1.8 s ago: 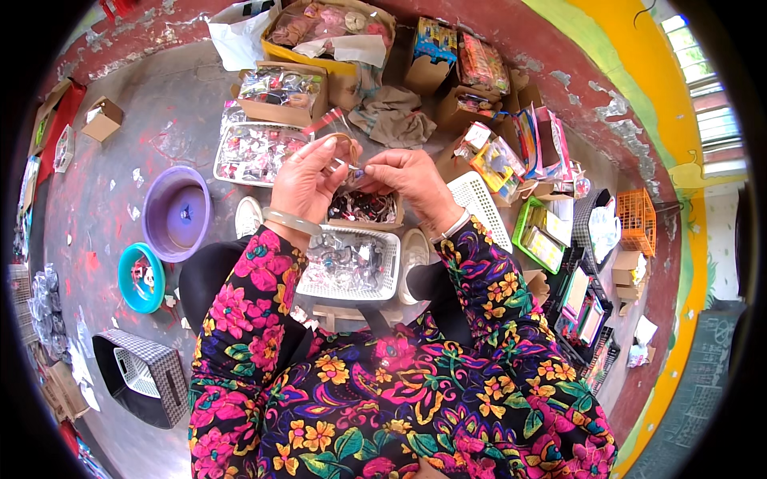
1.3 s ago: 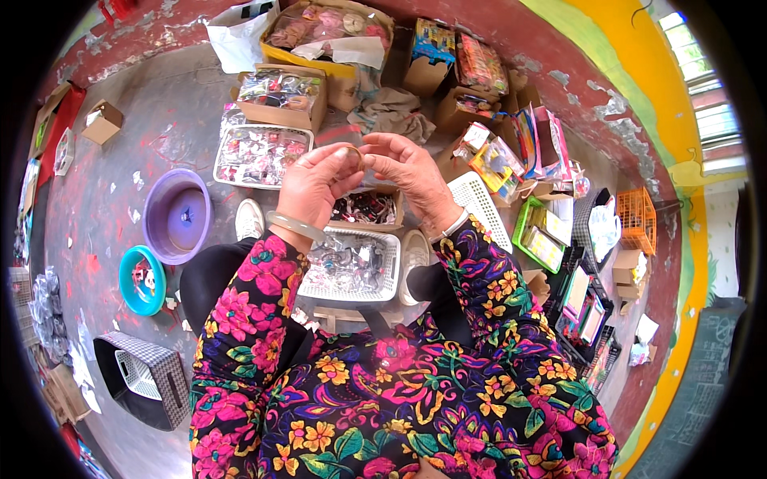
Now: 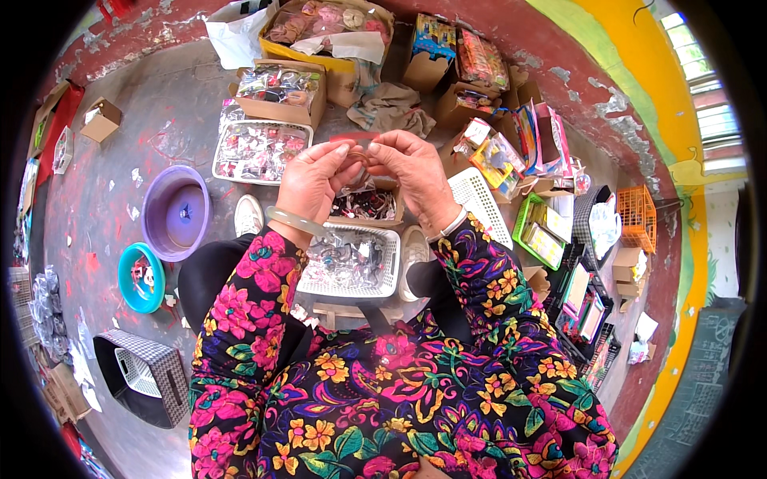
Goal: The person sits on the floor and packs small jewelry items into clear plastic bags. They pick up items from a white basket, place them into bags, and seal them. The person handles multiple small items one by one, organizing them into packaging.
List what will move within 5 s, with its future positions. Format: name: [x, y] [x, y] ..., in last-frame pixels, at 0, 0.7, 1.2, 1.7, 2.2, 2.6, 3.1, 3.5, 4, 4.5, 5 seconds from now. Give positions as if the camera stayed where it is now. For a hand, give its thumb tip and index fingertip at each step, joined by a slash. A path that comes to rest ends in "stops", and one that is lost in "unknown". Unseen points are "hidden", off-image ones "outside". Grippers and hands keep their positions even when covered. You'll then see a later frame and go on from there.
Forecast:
clear bag with brown cord bracelet: [355, 165] [352, 176] hidden hidden hidden hidden hidden hidden hidden [361, 181] [356, 178]
red adhesive backing strip: [352, 139] [356, 148] hidden hidden hidden hidden hidden hidden hidden hidden [378, 155]
left hand: [337, 148]/[351, 143] [346, 154]/[360, 153] [356, 187]/[361, 185] [355, 187]/[364, 188] [353, 186]/[362, 186] [359, 183]/[367, 185] [358, 182]/[370, 177] [360, 179]/[369, 177] [362, 176]/[368, 170] [362, 167]/[370, 162] [350, 158]/[364, 154]
right hand: [377, 144]/[373, 146] [382, 149]/[381, 140] [363, 187]/[366, 183] [369, 183]/[371, 185] [368, 182]/[370, 182] [371, 178]/[369, 176] [376, 173]/[372, 170] [373, 175]/[373, 171] [370, 172]/[376, 174] [374, 162]/[375, 162] [391, 144]/[388, 142]

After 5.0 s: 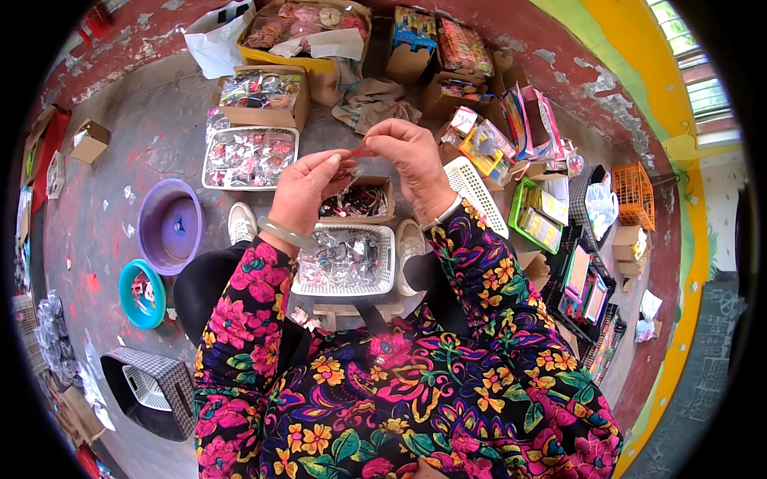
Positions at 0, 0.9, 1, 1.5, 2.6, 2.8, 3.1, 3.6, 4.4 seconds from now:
red adhesive backing strip: [358, 152] [518, 218] hidden hidden hidden hidden hidden hidden hidden
left hand: [331, 158]/[345, 152] [319, 150]/[335, 146] [318, 150]/[334, 147] [326, 156]/[341, 153] [334, 161]/[348, 161] [333, 160]/[350, 160] [329, 151]/[347, 149] [317, 146]/[335, 139] [327, 155]/[337, 150]
right hand: [371, 140]/[368, 138] [525, 218]/[523, 216] [523, 247]/[521, 246] [498, 302]/[498, 300] [497, 302]/[493, 307] [514, 255]/[508, 264] [432, 162]/[425, 147] [359, 150]/[351, 150] [366, 146]/[358, 147]

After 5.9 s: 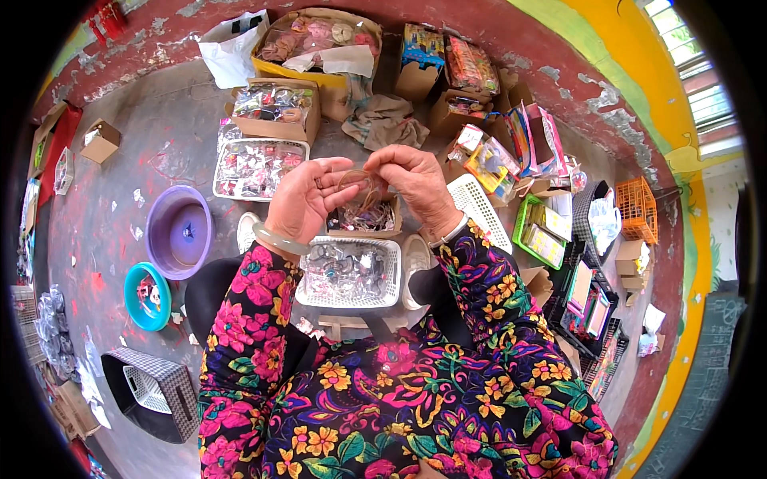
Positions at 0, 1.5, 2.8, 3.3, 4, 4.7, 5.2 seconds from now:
clear bag with brown cord bracelet: [370, 189] [355, 185] [360, 191] [355, 187] [362, 202] [339, 168] [344, 152]
left hand: [325, 161]/[347, 159] [335, 160]/[350, 163] [344, 169]/[349, 172] [337, 162]/[343, 170] [353, 177]/[356, 182] [303, 146]/[318, 150] [345, 173]/[347, 172]
right hand: [381, 168]/[369, 166] [373, 162]/[370, 163] [375, 167]/[374, 169] [380, 160]/[377, 161] [371, 185]/[371, 188] [360, 184]/[357, 189] [371, 167]/[365, 170]

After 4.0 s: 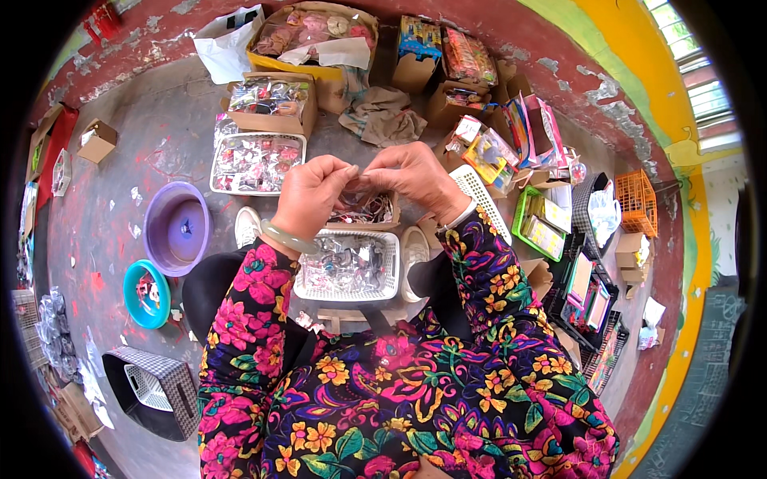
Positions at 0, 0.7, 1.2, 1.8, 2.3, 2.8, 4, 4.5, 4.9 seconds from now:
clear bag with brown cord bracelet: [358, 194] [335, 160] [340, 144] [340, 142] [348, 146] [365, 143] hidden hidden hidden
left hand: [349, 169]/[352, 174] [298, 139]/[313, 143] [341, 166]/[343, 164] [339, 163]/[342, 163] [345, 169]/[345, 166] [350, 172]/[353, 175] [310, 143]/[323, 145] [271, 130]/[285, 140] [286, 134]/[300, 142]
right hand: [367, 177]/[368, 180] [356, 176]/[353, 181] [367, 159]/[361, 162] [370, 151]/[365, 153] [368, 153]/[362, 159] [376, 148]/[372, 154] [400, 250]/[403, 251] [365, 211]/[375, 216] [489, 196]/[491, 197]

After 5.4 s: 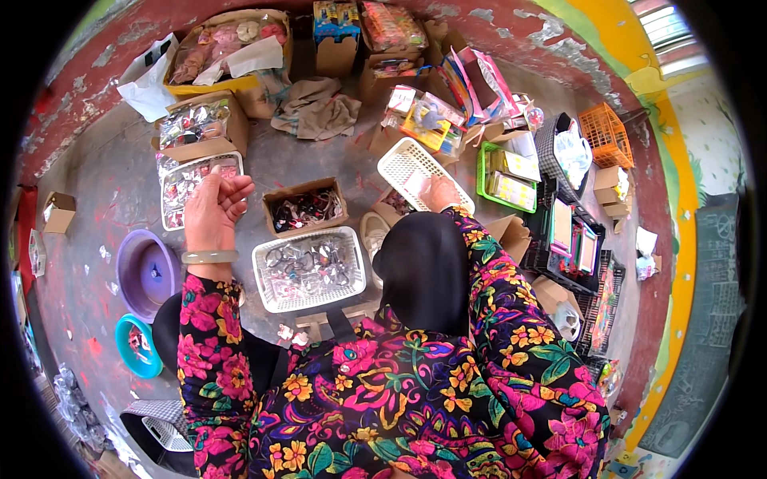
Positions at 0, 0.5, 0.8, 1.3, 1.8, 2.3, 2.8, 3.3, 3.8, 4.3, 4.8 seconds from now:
stack of clear bags with red edges: [429, 189] [432, 170] [300, 152] [243, 190] [239, 195] [229, 192] [228, 189] [233, 180] [218, 192] [218, 186] [222, 185]
left hand: [214, 169]/[228, 179] [228, 165]/[238, 180] [252, 166]/[270, 159] [253, 173]/[265, 164] [243, 177]/[252, 165] [233, 175]/[238, 159] [231, 171]/[235, 156] [243, 175]/[239, 155] [216, 173]/[218, 158] [220, 173]/[224, 155] [230, 173]/[232, 153]
right hand: [425, 190]/[433, 182] [436, 167]/[444, 166] [314, 144]/[315, 142] [256, 199]/[254, 202] [260, 188]/[262, 200] [259, 194]/[266, 209] [262, 190]/[270, 207] [260, 196]/[266, 211] [260, 203]/[262, 210] [257, 201]/[258, 204] [258, 200]/[255, 203]

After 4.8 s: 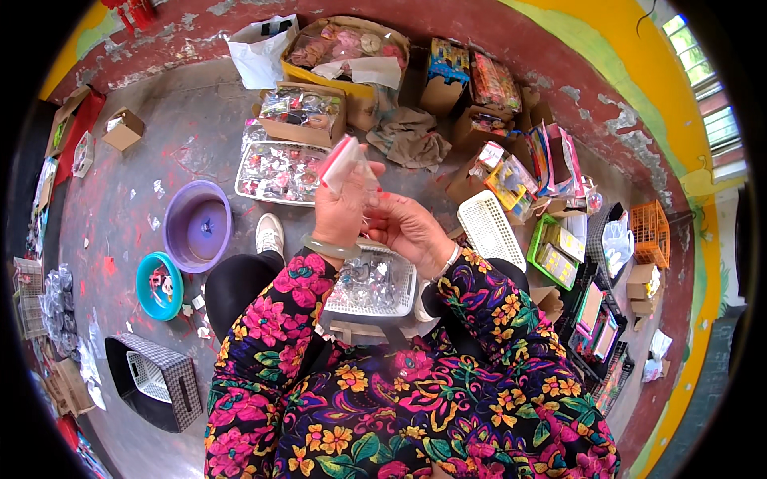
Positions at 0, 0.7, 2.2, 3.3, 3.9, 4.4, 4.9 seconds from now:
stack of clear bags with red edges: [348, 174] [347, 173] [328, 171] [507, 208] [506, 250] hidden hidden
single clear bag with red edge: hidden hidden [369, 222] [355, 194] [366, 200] [387, 188] [393, 181]
left hand: [360, 166]/[363, 149] [360, 166]/[364, 153] [333, 154]/[339, 142] [344, 161]/[360, 160] [356, 170]/[371, 172] [358, 163]/[383, 170] [365, 178]/[371, 178]
right hand: [374, 199]/[367, 202] [379, 197]/[366, 194] [384, 205]/[384, 212] [519, 225]/[517, 223] [519, 211]/[515, 211] [425, 183]/[409, 158] [425, 178]/[421, 175]

